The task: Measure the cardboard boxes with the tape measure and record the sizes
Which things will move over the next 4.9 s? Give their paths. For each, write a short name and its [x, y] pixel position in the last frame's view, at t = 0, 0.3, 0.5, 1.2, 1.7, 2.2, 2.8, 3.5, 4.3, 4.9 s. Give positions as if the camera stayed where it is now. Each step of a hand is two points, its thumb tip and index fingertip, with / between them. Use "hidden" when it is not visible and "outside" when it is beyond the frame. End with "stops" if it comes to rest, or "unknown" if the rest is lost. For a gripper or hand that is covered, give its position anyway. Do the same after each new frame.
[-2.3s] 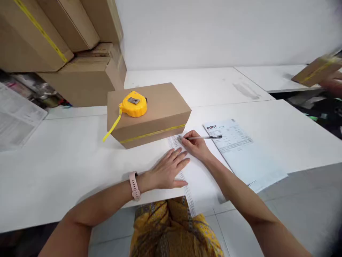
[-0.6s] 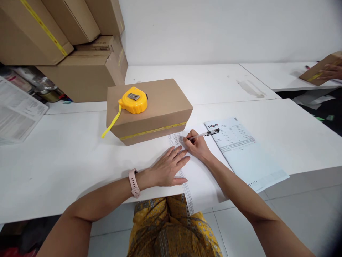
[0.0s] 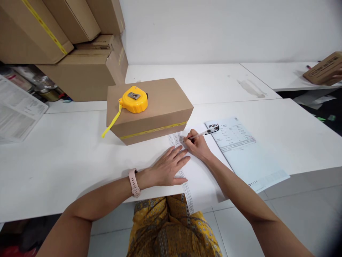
black and clear pen: [202, 133] [202, 134] [203, 134] [203, 133] [203, 133] [203, 133] [204, 133] [203, 132] [208, 132] [191, 140]
left hand: [187, 181]/[188, 158] [187, 182]/[189, 158] [187, 182]/[189, 158] [187, 182]/[189, 158] [187, 182]/[189, 158] [187, 181]/[189, 158] [187, 181]/[188, 158] [187, 181]/[189, 158] [187, 181]/[189, 158] [152, 128]/[150, 117]
right hand: [183, 139]/[188, 141] [183, 139]/[188, 141] [183, 139]/[189, 141] [184, 138]/[190, 140] [184, 138]/[190, 140] [184, 138]/[189, 140] [186, 137]/[190, 139] [186, 137]/[190, 139] [188, 134]/[193, 138] [202, 135]/[195, 126]

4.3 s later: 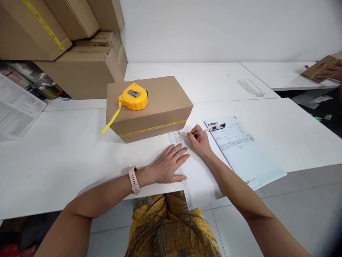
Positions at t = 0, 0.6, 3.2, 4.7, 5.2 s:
yellow tape measure: [134, 97] [134, 97] [90, 100] [89, 100] [86, 101]
black and clear pen: [207, 130] [195, 147] stops
left hand: [186, 179]/[189, 156] [152, 125]/[150, 115] [80, 89]/[93, 95] [80, 90]/[92, 95] [75, 90]/[89, 96]
right hand: [187, 132]/[192, 136] [201, 133]/[194, 124] [178, 84]/[175, 97] [176, 90]/[174, 93] [176, 89]/[175, 93]

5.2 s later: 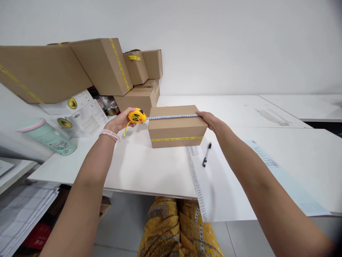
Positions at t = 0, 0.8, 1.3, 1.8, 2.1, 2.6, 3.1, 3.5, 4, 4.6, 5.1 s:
yellow tape measure: [137, 116] [140, 126] [192, 162] [193, 149] [194, 152] [174, 157] [145, 139] [162, 141] [181, 159] [183, 161] [183, 162]
small cardboard box with yellow tape: [177, 126] [177, 126] [177, 126] [177, 126] [177, 126] [177, 126] [179, 123] [179, 113] stops
left hand: [137, 110]/[141, 114] [142, 127]/[150, 126] [195, 153]/[199, 156] [195, 137]/[198, 143] [194, 141]/[198, 146] [176, 151]/[174, 146] [148, 134]/[148, 132] [169, 138]/[164, 131] [186, 156]/[184, 151] [188, 159]/[185, 154] [189, 161]/[185, 154]
right hand: [196, 113]/[195, 116] [204, 98]/[205, 105] [184, 98]/[181, 105] [182, 105]/[178, 106] [182, 106]/[178, 105] [199, 95]/[196, 96] [201, 112]/[202, 107] [196, 93]/[194, 98] [197, 96]/[189, 92] [189, 100]/[182, 94] [190, 101]/[181, 94]

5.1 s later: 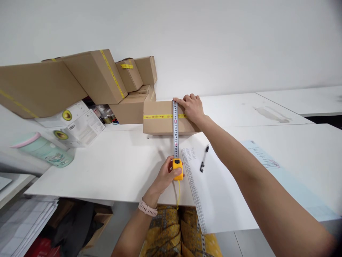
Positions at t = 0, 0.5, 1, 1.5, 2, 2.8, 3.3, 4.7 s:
yellow tape measure: [177, 169] [172, 178] [177, 222] [189, 250] [170, 208] [163, 122] stops
black and clear pen: [204, 158] [204, 158] [204, 158] [204, 158] [204, 158] [231, 167] [204, 159] [208, 153]
small cardboard box with yellow tape: [172, 118] [171, 121] [169, 131] [172, 129] stops
left hand: [183, 168]/[180, 160] [176, 179]/[174, 166] [182, 236]/[181, 202] outside/[186, 215] [179, 228]/[161, 183] [166, 128]/[165, 118] [167, 126]/[164, 116] [190, 181]/[191, 171]
right hand: [182, 105]/[174, 99] [181, 107]/[179, 100] [187, 131]/[184, 127] [209, 157]/[203, 154] [206, 166]/[207, 167] [225, 165]/[219, 160] [195, 153]/[191, 155] [191, 152]/[194, 154]

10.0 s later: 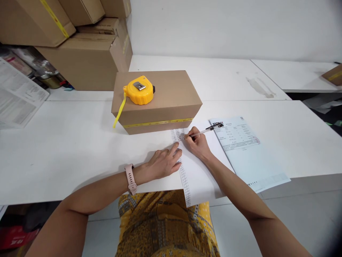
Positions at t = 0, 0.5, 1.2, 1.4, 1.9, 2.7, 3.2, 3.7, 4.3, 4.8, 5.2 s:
yellow tape measure: [140, 90] [140, 90] [140, 90] [140, 90] [138, 89] [144, 83] [84, 83] [91, 89] [94, 90] stops
black and clear pen: [204, 131] [204, 130] [213, 143] [207, 138] [186, 133] stops
left hand: [179, 163]/[179, 152] [179, 163]/[179, 152] [177, 159]/[178, 153] [174, 151]/[177, 149] [150, 100]/[129, 73] [147, 55]/[153, 74] [75, 66]/[90, 76] [84, 75]/[95, 83] [87, 76]/[100, 84] stops
right hand: [185, 137]/[189, 139] [186, 137]/[190, 138] [202, 129]/[200, 128] [211, 129]/[203, 125] [210, 130]/[205, 122] [170, 63]/[160, 77] [194, 78]/[200, 78] [185, 82]/[188, 87] [185, 82]/[187, 90] [185, 83]/[188, 91] [186, 82]/[191, 92]

